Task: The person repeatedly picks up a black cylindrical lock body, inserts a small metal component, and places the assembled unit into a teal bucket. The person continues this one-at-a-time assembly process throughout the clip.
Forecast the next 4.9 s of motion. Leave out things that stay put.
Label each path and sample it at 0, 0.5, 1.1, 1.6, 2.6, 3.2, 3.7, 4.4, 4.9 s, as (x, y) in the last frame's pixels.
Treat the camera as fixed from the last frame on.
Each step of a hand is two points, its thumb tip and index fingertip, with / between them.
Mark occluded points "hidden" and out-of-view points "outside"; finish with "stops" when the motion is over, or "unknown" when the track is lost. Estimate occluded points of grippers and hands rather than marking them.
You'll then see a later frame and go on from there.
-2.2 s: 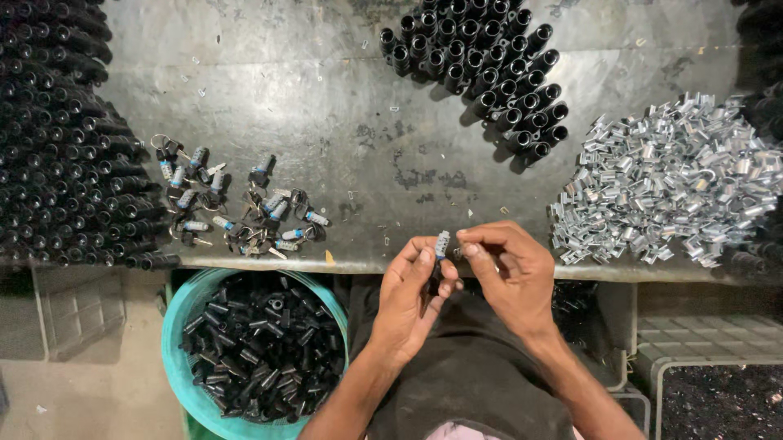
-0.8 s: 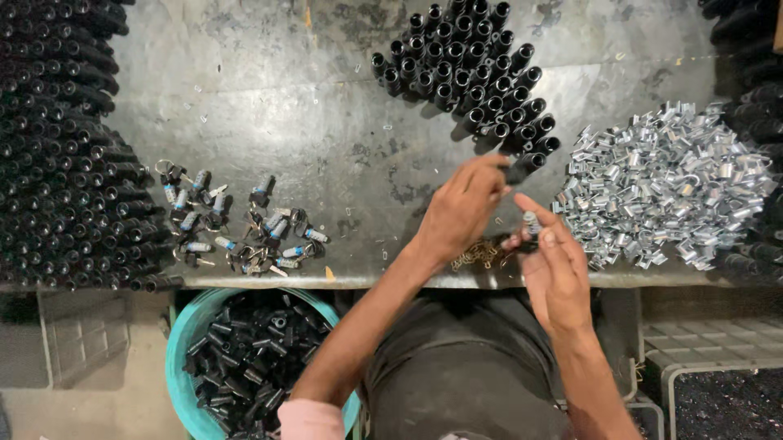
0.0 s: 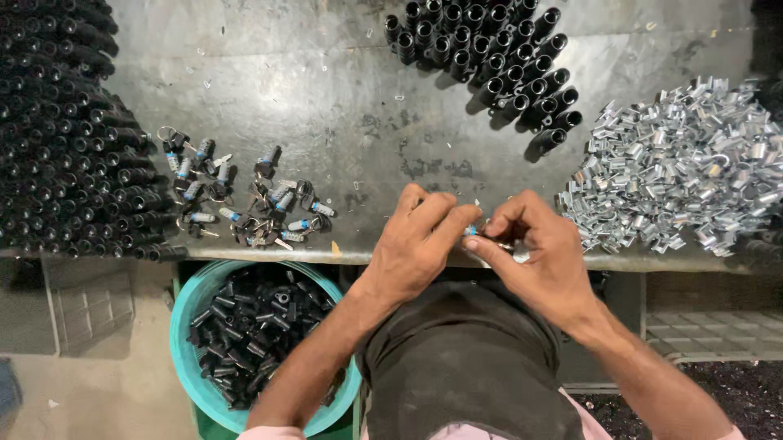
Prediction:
black cylindrical lock body: (517, 213) (500, 250) hidden hidden hidden hidden hidden hidden hidden
silver lock cylinder with key: (323, 209) (323, 209) (323, 209) (323, 209) hidden (438, 240) (453, 245) (594, 215) (511, 208)
black cylindrical lock body: (510, 110) (510, 110) (510, 110) (510, 110) (510, 110) (510, 110) (510, 110) (510, 110) (482, 205)
left hand: (458, 232)/(471, 211) (474, 294)/(499, 202) (431, 259)/(438, 241) (452, 231)/(450, 212) (335, 218)/(331, 201) (431, 252)/(431, 234) (449, 260)/(442, 245) (511, 136)/(495, 113) (484, 220)/(494, 194)
right hand: (475, 242)/(492, 226) (527, 260)/(520, 263) (477, 278)/(478, 271) (480, 282)/(483, 273) (480, 262)/(473, 255) (458, 253)/(469, 247) (467, 249)/(481, 243) (601, 222)/(570, 209) (516, 219)/(512, 195)

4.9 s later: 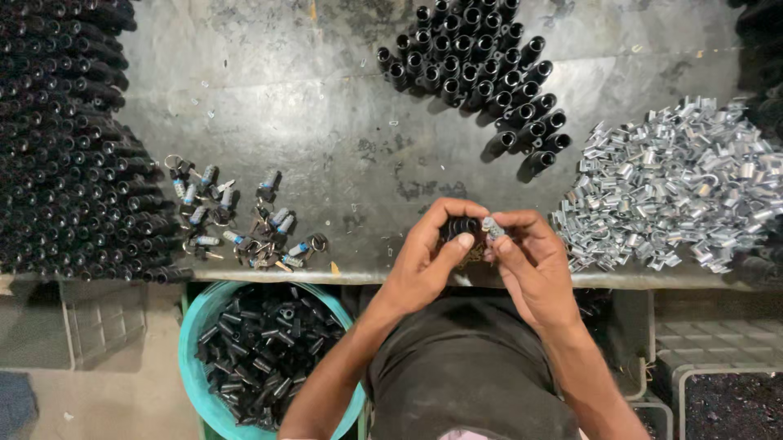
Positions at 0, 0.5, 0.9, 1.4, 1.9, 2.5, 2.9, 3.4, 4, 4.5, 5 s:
black cylindrical lock body: (461, 229) (517, 293) (561, 344) hidden hidden hidden hidden hidden hidden hidden hidden
silver lock cylinder with key: hidden hidden hidden (308, 214) (438, 268) (447, 262) (474, 269) (535, 215) hidden hidden hidden
black cylindrical lock body: (498, 144) (498, 144) (498, 144) (498, 144) (498, 144) (498, 144) (498, 144) (485, 178) (461, 260) (586, 349) hidden
pile of lock cylinders with keys: (241, 220) (241, 220) (241, 220) (241, 220) (241, 220) (241, 220) (241, 220) (241, 220) (241, 220) (241, 220) (226, 227)
left hand: (467, 242)/(476, 216) (451, 260)/(457, 248) (385, 251)/(378, 206) (302, 222)/(313, 206) (423, 268)/(437, 263) (434, 270)/(446, 260) (461, 276)/(463, 269) (497, 180)/(493, 152) (448, 258)/(466, 240) (357, 246)/(351, 219) (298, 215)/(279, 206)
right hand: (499, 239)/(495, 215) (466, 262)/(474, 255) (557, 308)/(549, 313) (449, 289)/(441, 261) (465, 272)/(457, 252) (466, 266)/(468, 256) (478, 273)/(472, 254) (545, 229)/(534, 206) (465, 260)/(481, 253) (611, 310)/(599, 307) (442, 310)/(432, 291)

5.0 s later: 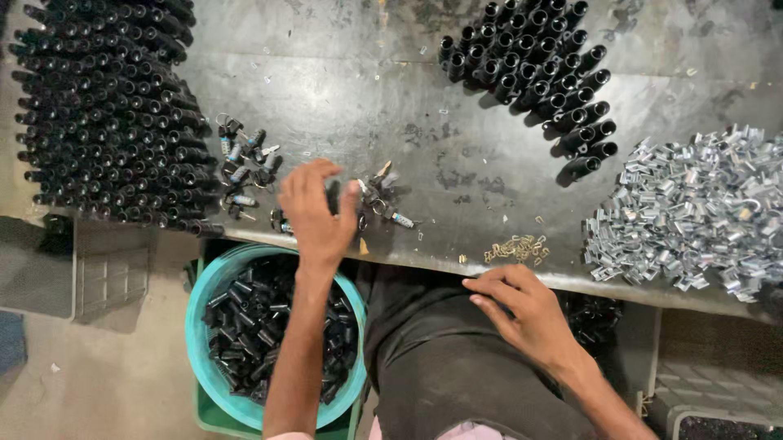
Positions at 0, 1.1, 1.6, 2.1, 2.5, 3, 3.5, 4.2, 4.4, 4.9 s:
pile of lock cylinders with keys: (288, 183) (350, 178) (336, 192) stops
cluster of black cylindrical lock bodies: (533, 67) (533, 67) (540, 60) (521, 102) (513, 108) (506, 117) (487, 161) (487, 172) stops
silver lock cylinder with key: hidden hidden hidden hidden hidden hidden hidden (332, 125) (330, 186) (467, 277)
left hand: (350, 187)/(333, 175) (332, 113)/(336, 99) outside (449, 110)/(460, 86) outside outside/(530, 13) (450, 46)/(489, 59) (334, 122)/(332, 117) (301, 159)/(328, 163) (451, 281)/(463, 272)
right hand: (475, 302)/(468, 283) (679, 202)/(663, 153) (671, 94)/(623, 63) (591, 135)/(566, 100) (678, 33)/(635, 8) (596, 29)/(545, 27) (565, 76)/(513, 73) (499, 304)/(497, 278) (493, 299)/(491, 273) (497, 290)/(498, 279)

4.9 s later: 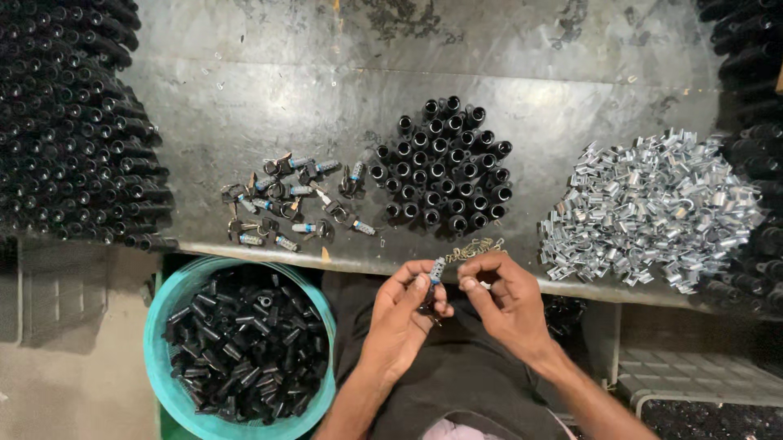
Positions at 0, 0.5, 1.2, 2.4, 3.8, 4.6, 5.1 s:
silver lock cylinder with key: (437, 271) (444, 277) (469, 292) hidden hidden hidden hidden
black cylindrical lock body: (458, 225) (458, 225) (458, 225) (443, 279) hidden hidden hidden
silver lock cylinder with key: hidden hidden hidden hidden (313, 233) (431, 267) (481, 269)
left hand: (421, 276)/(433, 268) (435, 287)/(440, 270) (457, 301)/(451, 290) (423, 285)/(440, 273) (323, 236)/(312, 225) (420, 273)/(430, 261) (424, 238)/(394, 217)
right hand: (466, 283)/(467, 273) (463, 279)/(469, 270) (472, 296)/(465, 276) (447, 292)/(458, 283) (461, 284)/(454, 263) (451, 273)/(456, 257) (488, 266)/(467, 261)

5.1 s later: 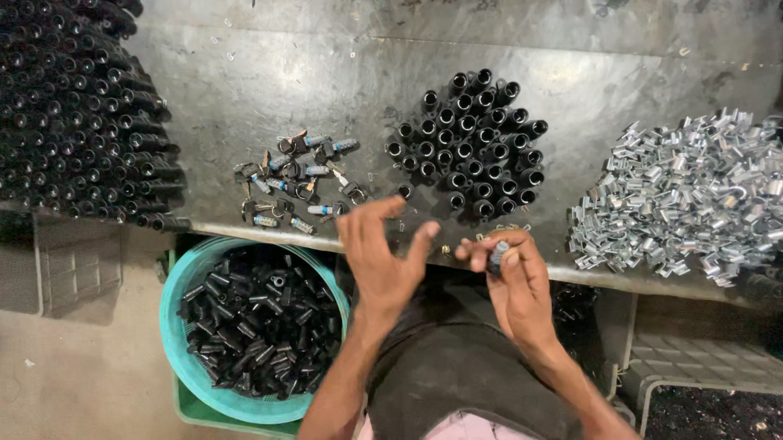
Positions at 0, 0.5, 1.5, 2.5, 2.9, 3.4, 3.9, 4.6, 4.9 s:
silver lock cylinder with key: (498, 254) (462, 248) hidden hidden hidden hidden hidden hidden hidden
black cylindrical lock body: (404, 193) (429, 246) hidden hidden hidden hidden hidden hidden hidden
silver lock cylinder with key: (384, 208) (384, 208) (382, 206) (443, 250) (452, 251) (467, 256) (533, 254) (462, 263) hidden
black cylindrical lock body: (456, 202) (456, 202) (456, 202) (456, 202) (456, 202) (456, 202) (456, 202) (446, 262) (461, 269)
left hand: (438, 221)/(407, 198) (435, 256)/(442, 236) (371, 216)/(375, 198) (438, 261)/(445, 250) (444, 262)/(453, 251) (459, 267)/(466, 253) (469, 231)/(456, 216) (449, 264)/(468, 247) (454, 265)/(464, 253)
right hand: (506, 251)/(483, 245) (467, 261)/(456, 232) (513, 309)/(506, 283) (480, 257)/(480, 243) (485, 253)/(486, 245) (480, 263)/(491, 257) (532, 261)/(515, 253) (470, 276)/(470, 253) (467, 269)/(484, 257)

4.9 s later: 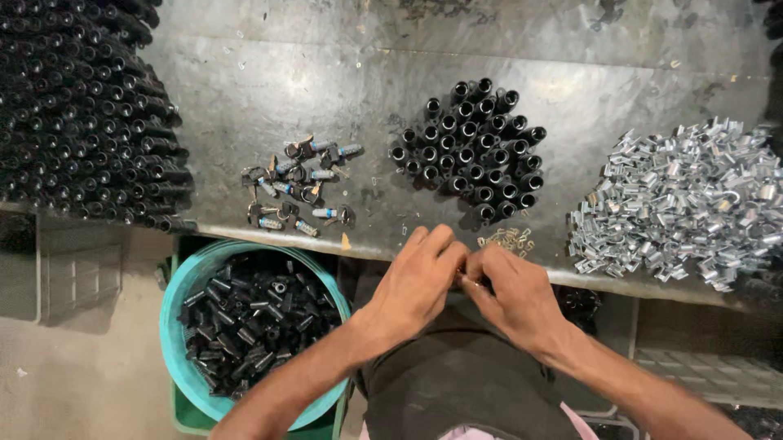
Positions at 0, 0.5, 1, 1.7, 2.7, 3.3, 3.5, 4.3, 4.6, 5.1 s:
black cylindrical lock body: (460, 276) (457, 305) (421, 299) (399, 245) (395, 284) (575, 361) hidden hidden hidden hidden
silver lock cylinder with key: (349, 150) (349, 150) (349, 150) (349, 150) (349, 150) (349, 150) (349, 151) (348, 154) (451, 263) (478, 275)
left hand: (453, 274)/(463, 262) (445, 317)/(458, 289) (415, 277)/(420, 278) (383, 268)/(372, 258) (400, 298)/(379, 266) (354, 187)/(349, 159) (345, 155)/(340, 143) (363, 157)/(344, 134) (444, 273)/(450, 260) (467, 279)/(473, 273)
right hand: (466, 279)/(483, 266) (464, 286)/(448, 284) (442, 302)/(439, 289) (426, 269)/(421, 248) (416, 284)/(410, 265) (565, 330)/(556, 346) (540, 343)/(531, 321) (499, 285)/(502, 276) (487, 278)/(494, 273) (489, 281)/(503, 277)

